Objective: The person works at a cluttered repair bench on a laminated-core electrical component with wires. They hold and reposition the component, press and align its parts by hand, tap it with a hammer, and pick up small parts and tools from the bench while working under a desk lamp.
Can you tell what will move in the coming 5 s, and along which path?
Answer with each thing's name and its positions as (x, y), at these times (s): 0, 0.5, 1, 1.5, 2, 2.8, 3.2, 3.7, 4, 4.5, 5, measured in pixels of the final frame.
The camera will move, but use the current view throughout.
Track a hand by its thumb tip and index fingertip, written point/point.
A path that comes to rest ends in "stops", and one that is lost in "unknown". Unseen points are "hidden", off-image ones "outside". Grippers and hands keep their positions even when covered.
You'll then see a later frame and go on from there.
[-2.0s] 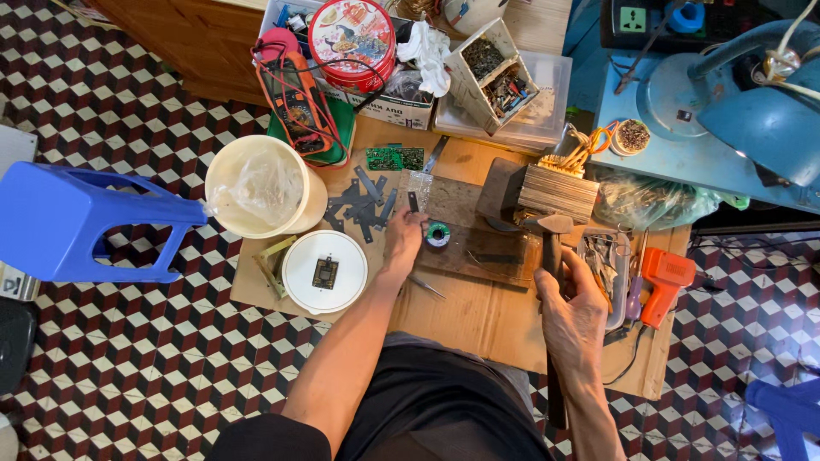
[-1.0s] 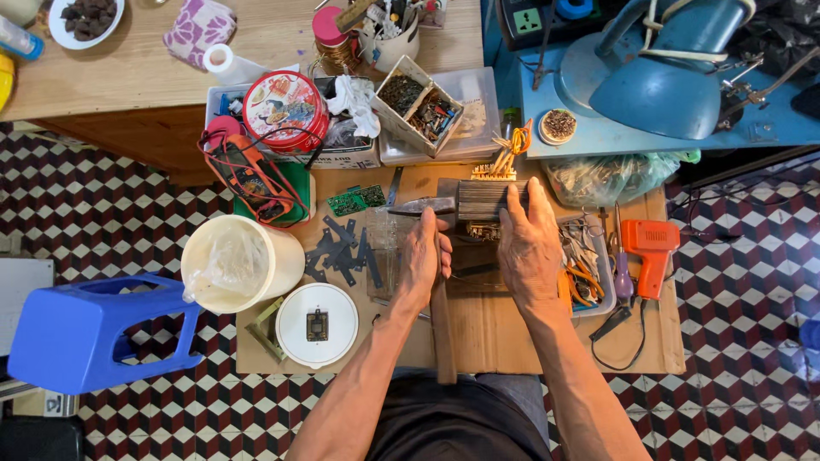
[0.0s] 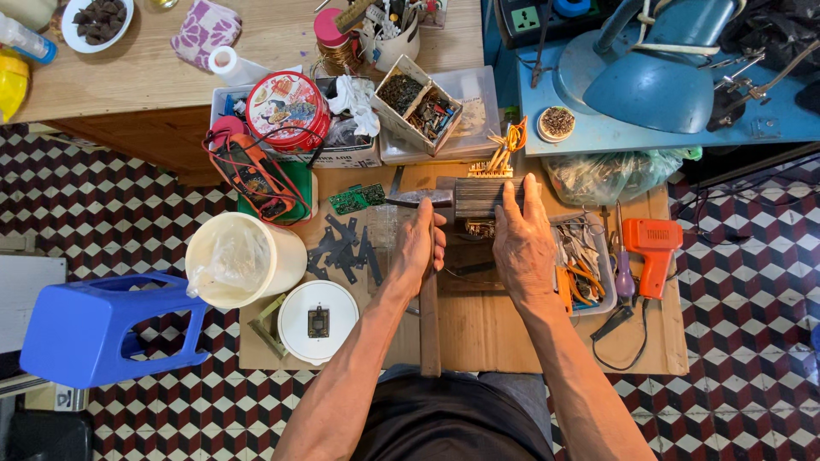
hammer with wooden handle: (428, 262) (428, 251) (397, 247) (470, 332) (527, 329) (534, 329) stops
thin dark metal lamination strip: (375, 266) (375, 266) (375, 266) (375, 266) (371, 263) (470, 298) (524, 263) (555, 221) (557, 222) hidden hidden
left hand: (425, 201)/(443, 222) (426, 185)/(445, 209) (400, 193)/(418, 210) (428, 291)/(434, 288) (387, 256)/(359, 253) (455, 302)/(455, 291) (512, 271)/(516, 246) (485, 199)/(429, 182) (500, 200)/(439, 182) (502, 201)/(438, 182) (505, 203)/(445, 181)
right hand: (498, 211)/(509, 182) (498, 212)/(508, 183) (500, 213)/(512, 181) (452, 332)/(451, 308) (514, 328)/(507, 306) (502, 312)/(496, 295) (552, 270)/(544, 255) (596, 230)/(591, 222) (588, 226)/(583, 219) stops

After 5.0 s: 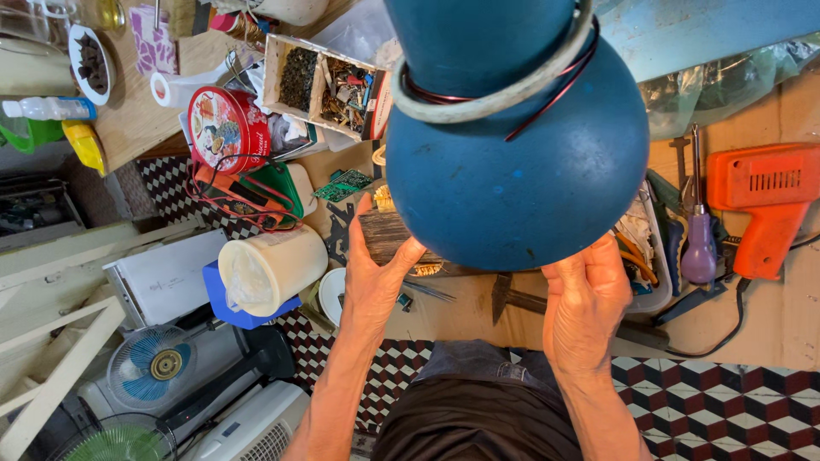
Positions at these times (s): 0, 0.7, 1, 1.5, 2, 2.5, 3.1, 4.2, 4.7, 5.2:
thin dark metal lamination strip: hidden hidden (439, 256) (428, 249) (423, 246) (422, 244) (421, 245) (420, 243) hidden hidden
left hand: (423, 240)/(375, 195) (408, 243)/(352, 202) (428, 272)/(419, 254) (408, 263)/(404, 249) (403, 261)/(397, 248) (403, 263)/(397, 245) (403, 264)/(396, 247) (404, 260)/(397, 243) (392, 253)/(355, 213) (396, 246)/(381, 221)
right hand: (564, 239)/(562, 218) (527, 247)/(527, 226) (480, 254)/(485, 232) (480, 250)/(479, 239) (471, 248)/(468, 238) (466, 249)/(467, 239) (467, 250)/(467, 242) (465, 248)/(463, 241) (461, 237)/(466, 231) (455, 232)/(467, 219)

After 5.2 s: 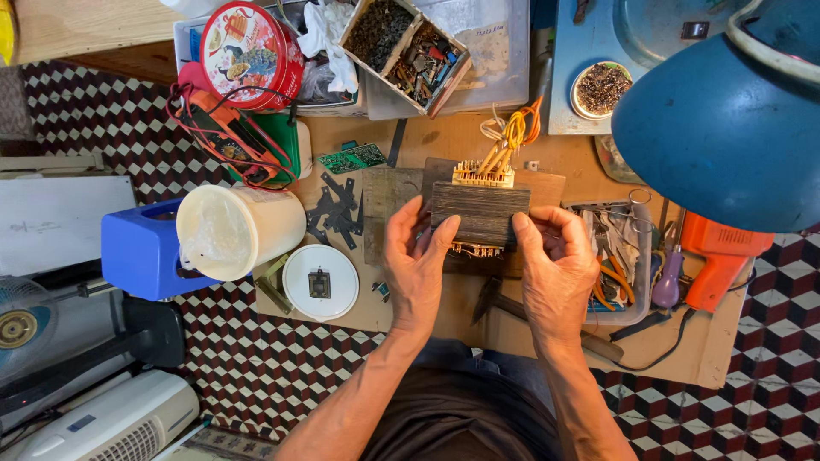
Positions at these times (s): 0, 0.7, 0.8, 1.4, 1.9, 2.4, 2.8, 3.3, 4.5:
thin dark metal lamination strip: hidden (473, 261) (473, 261) (494, 252) (515, 291) (504, 238) (493, 230) (492, 231) (493, 224)
left hand: (452, 223)/(428, 198) (413, 221)/(419, 209) (435, 247)/(439, 238) (497, 250)/(489, 237) (486, 298)/(483, 292) (468, 257)/(483, 235) (467, 248)/(480, 229) (459, 246)/(479, 230) (466, 241)/(481, 225)
right hand: (521, 220)/(530, 212) (546, 235)/(546, 222) (556, 267)/(556, 254) (540, 321)/(540, 308) (562, 288)/(542, 277) (515, 251)/(528, 233) (522, 245)/(530, 231) (525, 246)/(527, 234) (528, 239)/(530, 232)

